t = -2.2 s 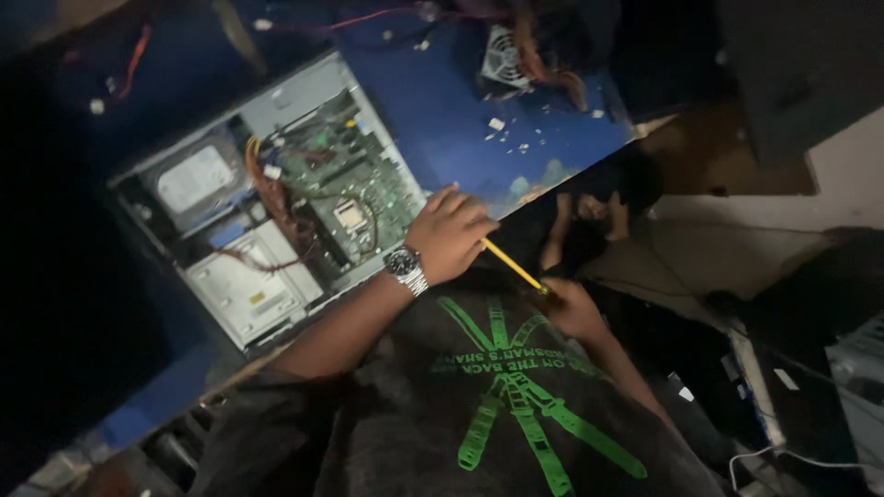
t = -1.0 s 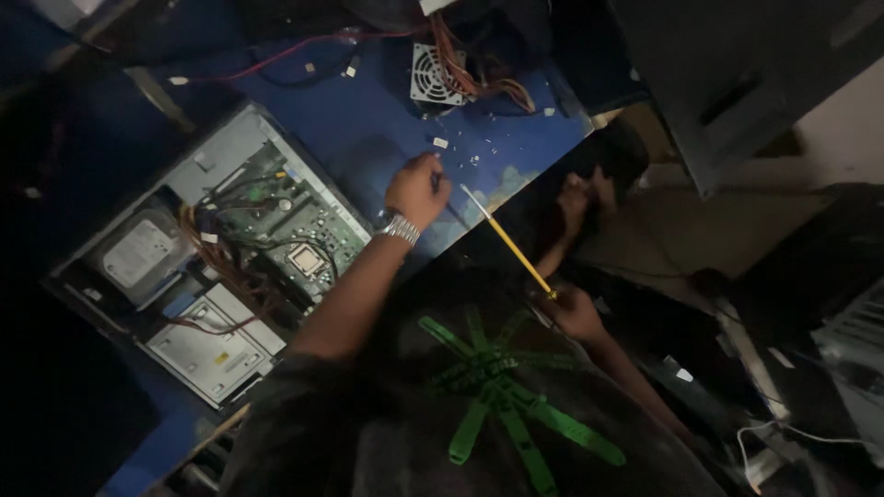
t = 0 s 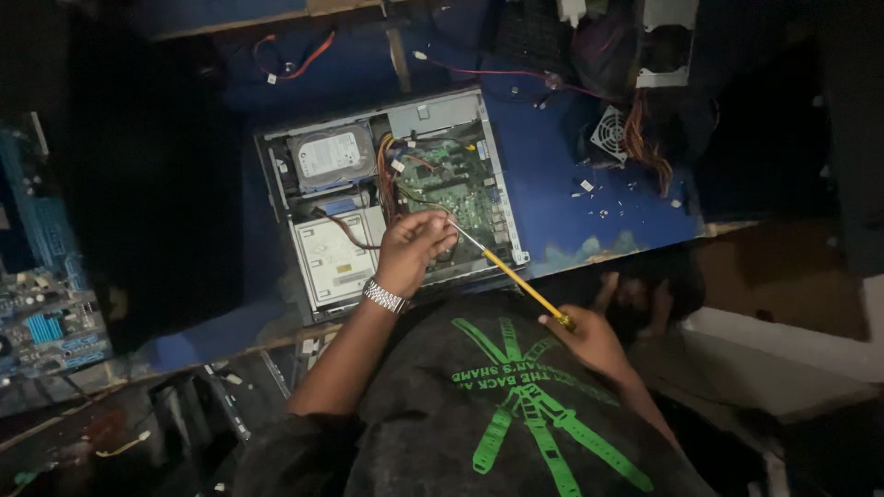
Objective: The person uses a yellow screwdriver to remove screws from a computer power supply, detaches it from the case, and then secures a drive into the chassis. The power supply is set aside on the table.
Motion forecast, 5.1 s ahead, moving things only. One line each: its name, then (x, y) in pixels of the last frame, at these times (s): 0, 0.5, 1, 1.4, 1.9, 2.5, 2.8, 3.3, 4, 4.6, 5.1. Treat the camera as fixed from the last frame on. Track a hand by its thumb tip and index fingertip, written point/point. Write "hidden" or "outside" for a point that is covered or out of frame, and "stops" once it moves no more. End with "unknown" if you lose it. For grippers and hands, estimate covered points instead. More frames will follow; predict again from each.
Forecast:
yellow screwdriver: (528, 289) (536, 293) (533, 283) (563, 295) (606, 297) (582, 259) (572, 257) (550, 253) (544, 260) (563, 268) (601, 285)
small metal screw: (447, 218) (448, 222) (428, 208) (438, 207) hidden hidden hidden hidden hidden hidden hidden
left hand: (436, 222)/(443, 217) (440, 222)/(448, 215) (420, 209)/(427, 202) (434, 212)/(442, 214) (495, 255)/(505, 236) (518, 262)/(523, 259) (514, 263)/(519, 261) (510, 263)/(515, 258) (506, 261)/(511, 259) (494, 250)/(500, 244) (480, 246)/(484, 239)
right hand: (542, 320)/(557, 334) (556, 330)/(564, 332) (592, 328)/(594, 304) (626, 361)/(629, 339) (670, 357)/(713, 312) (598, 288)/(625, 246) (581, 278)/(601, 246) (551, 263)/(564, 242) (539, 276)/(553, 252) (577, 289)/(595, 262) (636, 311)/(659, 285)

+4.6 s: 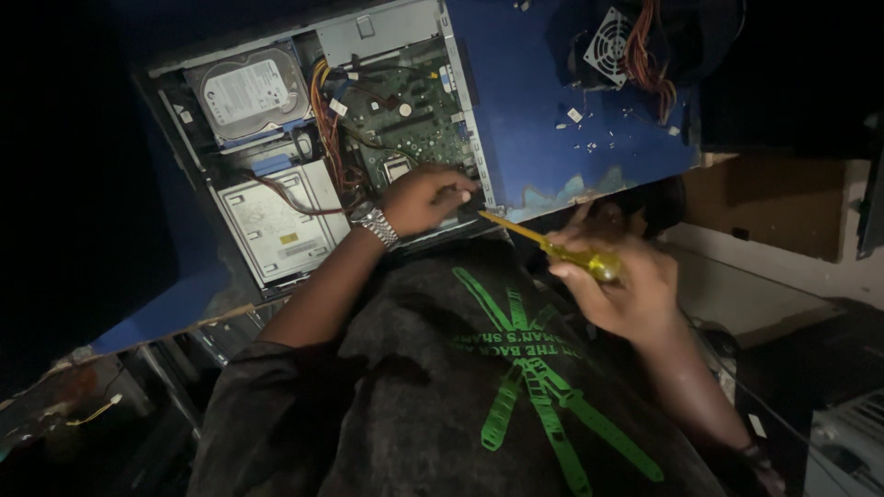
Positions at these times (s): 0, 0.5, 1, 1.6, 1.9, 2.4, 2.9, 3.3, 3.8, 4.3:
yellow screwdriver: (544, 242) (586, 260) (604, 294) (607, 297) (610, 296) (603, 266) (595, 258) (621, 269) (591, 273) (572, 250)
small metal screw: hidden hidden hidden (472, 195) (468, 186) (446, 164) (434, 155) hidden hidden hidden
left hand: (467, 197)/(474, 189) (452, 190)/(456, 180) (457, 183)/(470, 188) (464, 192)/(471, 187) (461, 185)/(474, 179) (443, 168)/(448, 159) (435, 164)/(440, 153) (451, 177)/(453, 165) (503, 234)/(517, 223) (490, 219)/(502, 215)
right hand: (558, 265)/(581, 237) (622, 289)/(651, 266) (678, 343)/(715, 310) (683, 350)/(727, 330) (690, 357)/(721, 329) (691, 322)/(706, 304) (691, 304)/(690, 290) (716, 326)/(718, 303) (634, 296)/(667, 268) (585, 262)/(616, 247)

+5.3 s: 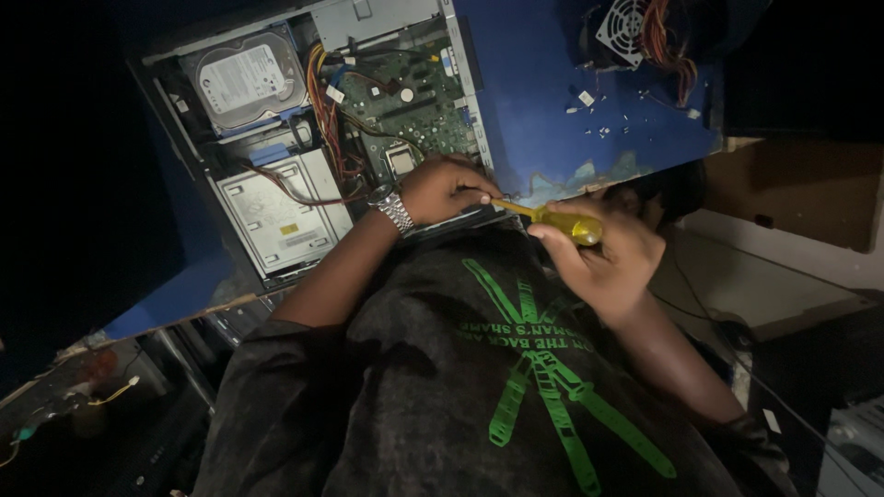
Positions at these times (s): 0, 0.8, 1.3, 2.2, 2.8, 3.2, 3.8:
yellow screwdriver: (539, 215) (536, 211) (530, 213) (507, 227) (531, 210) (518, 211) (518, 214)
left hand: (487, 201)/(498, 196) (486, 199)/(494, 195) (485, 199)/(497, 194) (506, 203)/(522, 187) (518, 209)/(524, 188) (517, 217)/(527, 190) (510, 196)/(527, 174)
right hand: (535, 229)/(559, 203) (529, 223)/(552, 196) (520, 226)/(546, 203) (524, 267)/(535, 230) (538, 202)/(585, 208) (533, 213)/(575, 215) (532, 226)/(530, 195)

